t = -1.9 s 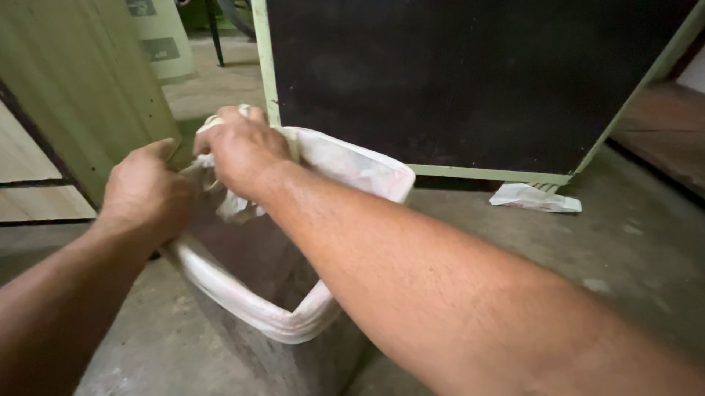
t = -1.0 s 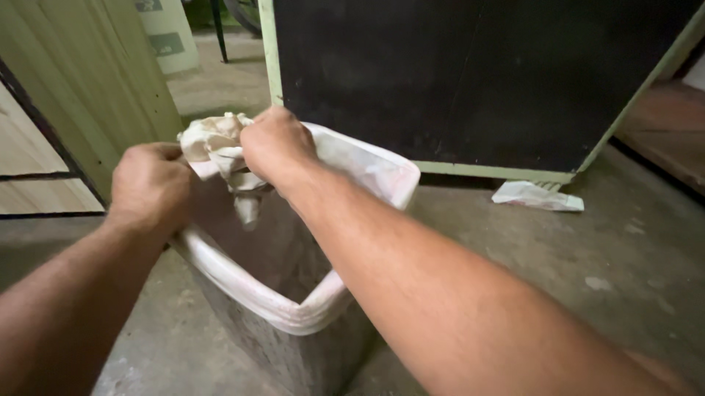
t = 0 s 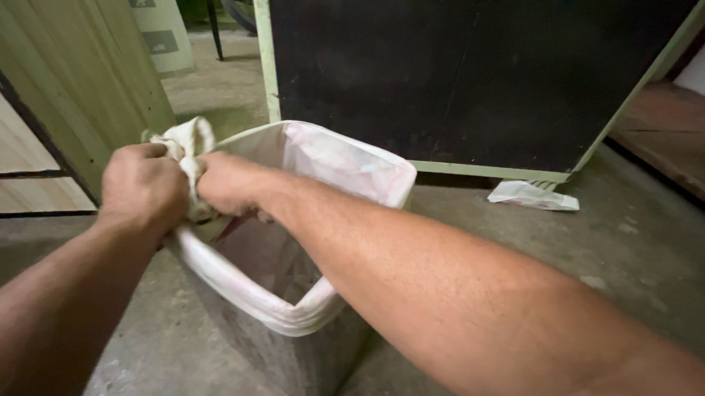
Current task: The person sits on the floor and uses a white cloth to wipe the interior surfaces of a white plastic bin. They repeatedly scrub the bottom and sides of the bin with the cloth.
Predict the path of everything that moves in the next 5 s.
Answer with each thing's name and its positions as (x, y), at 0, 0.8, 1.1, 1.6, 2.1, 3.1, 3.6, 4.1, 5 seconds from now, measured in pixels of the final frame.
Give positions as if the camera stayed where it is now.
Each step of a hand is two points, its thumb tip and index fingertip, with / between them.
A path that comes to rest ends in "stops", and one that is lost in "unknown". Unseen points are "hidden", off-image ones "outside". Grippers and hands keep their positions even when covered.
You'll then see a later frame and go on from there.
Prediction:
white cloth: (192, 163) (199, 131) (193, 146) (215, 181) (162, 195) (224, 280) (268, 235) (411, 206) (372, 199)
plastic bin with white liner: (289, 247) (292, 247) (297, 248) (290, 252) (298, 229) (294, 227) (309, 242) (315, 248) (313, 238)
left hand: (177, 161)/(176, 161) (200, 155)/(196, 131) (207, 168)/(191, 161) (189, 181)/(198, 167) (193, 139)/(189, 138) (189, 153)/(180, 143) (267, 231)/(261, 201) (339, 264)/(329, 268) (347, 259)/(330, 259)
right hand: (196, 185)/(191, 180) (222, 125)/(222, 82) (184, 135)/(191, 107) (216, 168)/(191, 147) (173, 182)/(190, 152) (258, 267)/(252, 244) (300, 224)/(285, 188) (421, 201)/(405, 184) (387, 224)/(360, 206)

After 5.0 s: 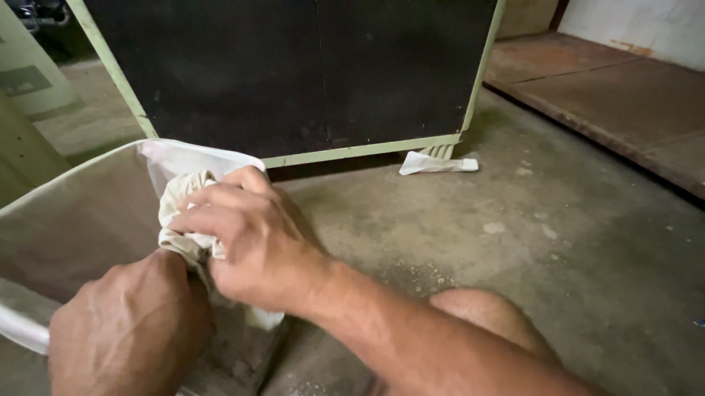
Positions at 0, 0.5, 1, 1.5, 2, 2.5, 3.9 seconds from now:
white cloth: (196, 220) (193, 218) (260, 198) (188, 228) (156, 277) (174, 279) (174, 278)
left hand: (189, 286)/(175, 289) (189, 288)/(170, 288) (217, 289)/(166, 289) (184, 292)/(159, 282) (170, 308)/(154, 291) (168, 310)/(142, 308) (166, 304)/(162, 293)
right hand: (222, 240)/(181, 231) (207, 251)/(176, 233) (277, 192)/(282, 155) (205, 270)/(167, 239) (170, 300)/(139, 220) (206, 279)/(162, 261) (194, 250)/(162, 220)

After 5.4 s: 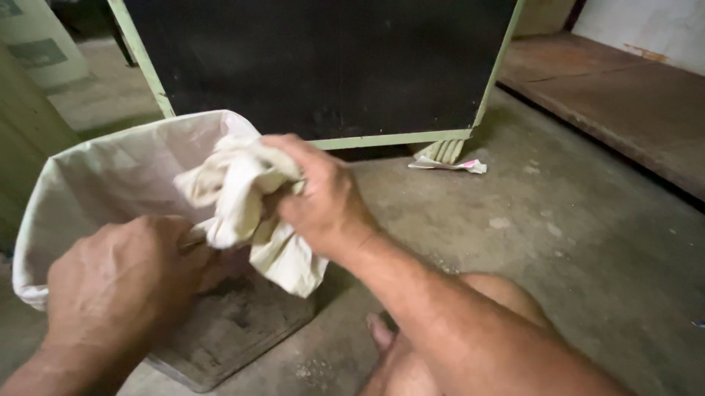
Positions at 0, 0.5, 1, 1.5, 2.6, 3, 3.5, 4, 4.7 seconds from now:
white cloth: (256, 204) (172, 155) (262, 153) (275, 141) (259, 144) (238, 137) (192, 148) (135, 164) (257, 133)
plastic bin with white liner: (176, 247) (212, 261) (194, 254) (214, 231) (207, 238) (210, 226) (210, 224) (189, 232) (210, 244)
left hand: (215, 256)/(182, 254) (163, 122)/(138, 100) (267, 162)/(272, 145) (257, 170)/(265, 158) (247, 160)/(268, 134) (227, 143)/(236, 114) (182, 149)/(170, 142) (200, 147)/(190, 150) (263, 160)/(264, 172)
right hand: (282, 196)/(264, 146) (248, 78)/(233, 80) (282, 185)/(279, 175) (286, 185)/(275, 170) (285, 182)/(282, 172) (283, 183)/(287, 167) (289, 182)/(288, 142) (285, 177)/(287, 144) (298, 115)/(297, 107)

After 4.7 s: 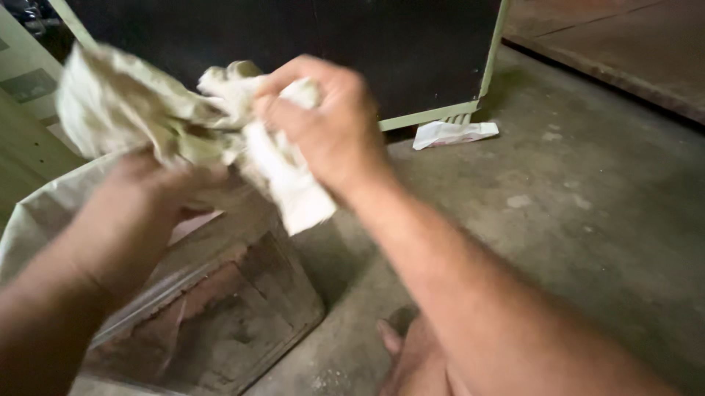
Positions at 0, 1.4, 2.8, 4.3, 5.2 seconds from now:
white cloth: (215, 132) (232, 176) (254, 233) (202, 272) outside
plastic bin with white liner: (176, 264) (129, 275) (135, 278) (95, 287) (48, 308)
left hand: (225, 163)/(233, 175) (252, 225)/(241, 226) (165, 268)/(156, 279) (135, 296)/(110, 309) outside
right hand: (257, 106)/(260, 95) (230, 153)/(224, 151) (243, 196)/(253, 176) (193, 242)/(191, 206) outside

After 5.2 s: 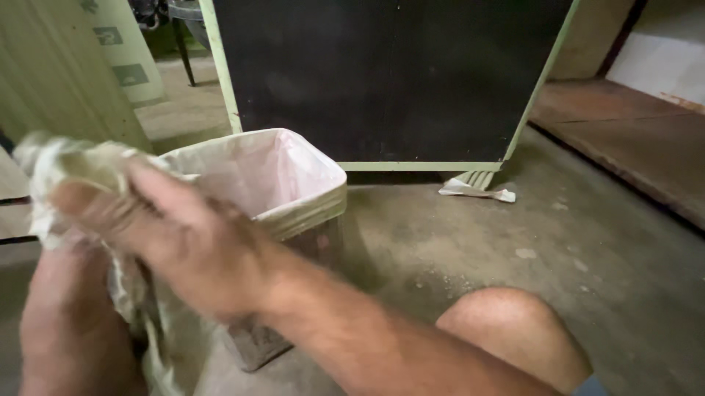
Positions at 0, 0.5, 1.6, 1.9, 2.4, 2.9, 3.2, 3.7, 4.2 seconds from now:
white cloth: (116, 215) (147, 223) (153, 172) (136, 180) (125, 320) (160, 192) (157, 160) (148, 187) (84, 280)
plastic bin with white liner: (256, 233) (251, 232) (263, 223) (263, 227) (259, 228) (273, 229) (270, 221) (270, 224) (250, 226)
left hand: (121, 264)/(122, 220) (157, 226)/(135, 217) (162, 166)/(143, 165) (143, 182)/(130, 189) (131, 311)/(118, 310) (169, 184)/(137, 184) (170, 161)/(138, 173) (159, 195)/(144, 196) (167, 175)/(182, 166)
right hand: (129, 197)/(126, 173) (191, 239)/(193, 244) (206, 249)/(213, 262) (192, 247)/(211, 260) (191, 251)/(203, 254) (198, 252)/(205, 261) (208, 250)/(210, 260) (201, 242)/(207, 256) (171, 247)/(177, 247)

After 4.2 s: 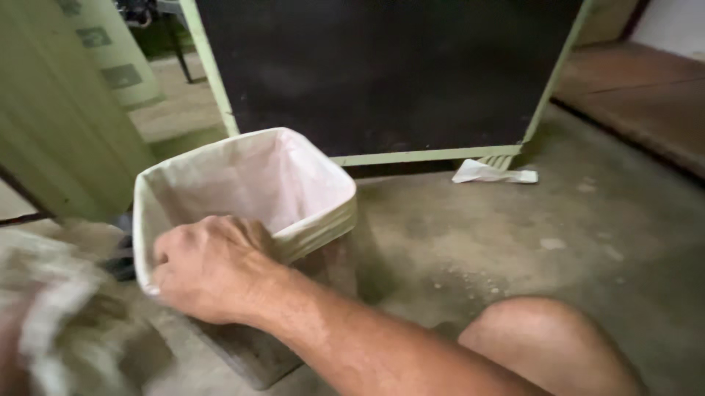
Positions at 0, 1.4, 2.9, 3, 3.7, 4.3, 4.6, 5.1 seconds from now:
white cloth: (72, 314) (229, 160) (288, 175) (294, 170) (352, 148) (307, 157) (325, 163) (349, 189)
plastic bin with white liner: (251, 242) (265, 250) (267, 245) (271, 242) (267, 246) (258, 236) (260, 237) (270, 249)
left hand: (156, 193)/(175, 180) (216, 178)/(208, 164) (214, 190)/(201, 142) (213, 189)/(200, 140) (352, 200)/(331, 196) (355, 211)/(351, 213) (349, 220)/(345, 221) (350, 225)/(337, 220)
right hand: (163, 272)/(173, 269) (234, 155)/(218, 149) (291, 161)/(294, 146) (295, 160)/(299, 144) (347, 138)/(344, 132) (305, 141)/(308, 138) (324, 162)/(322, 151) (351, 180)/(344, 171)

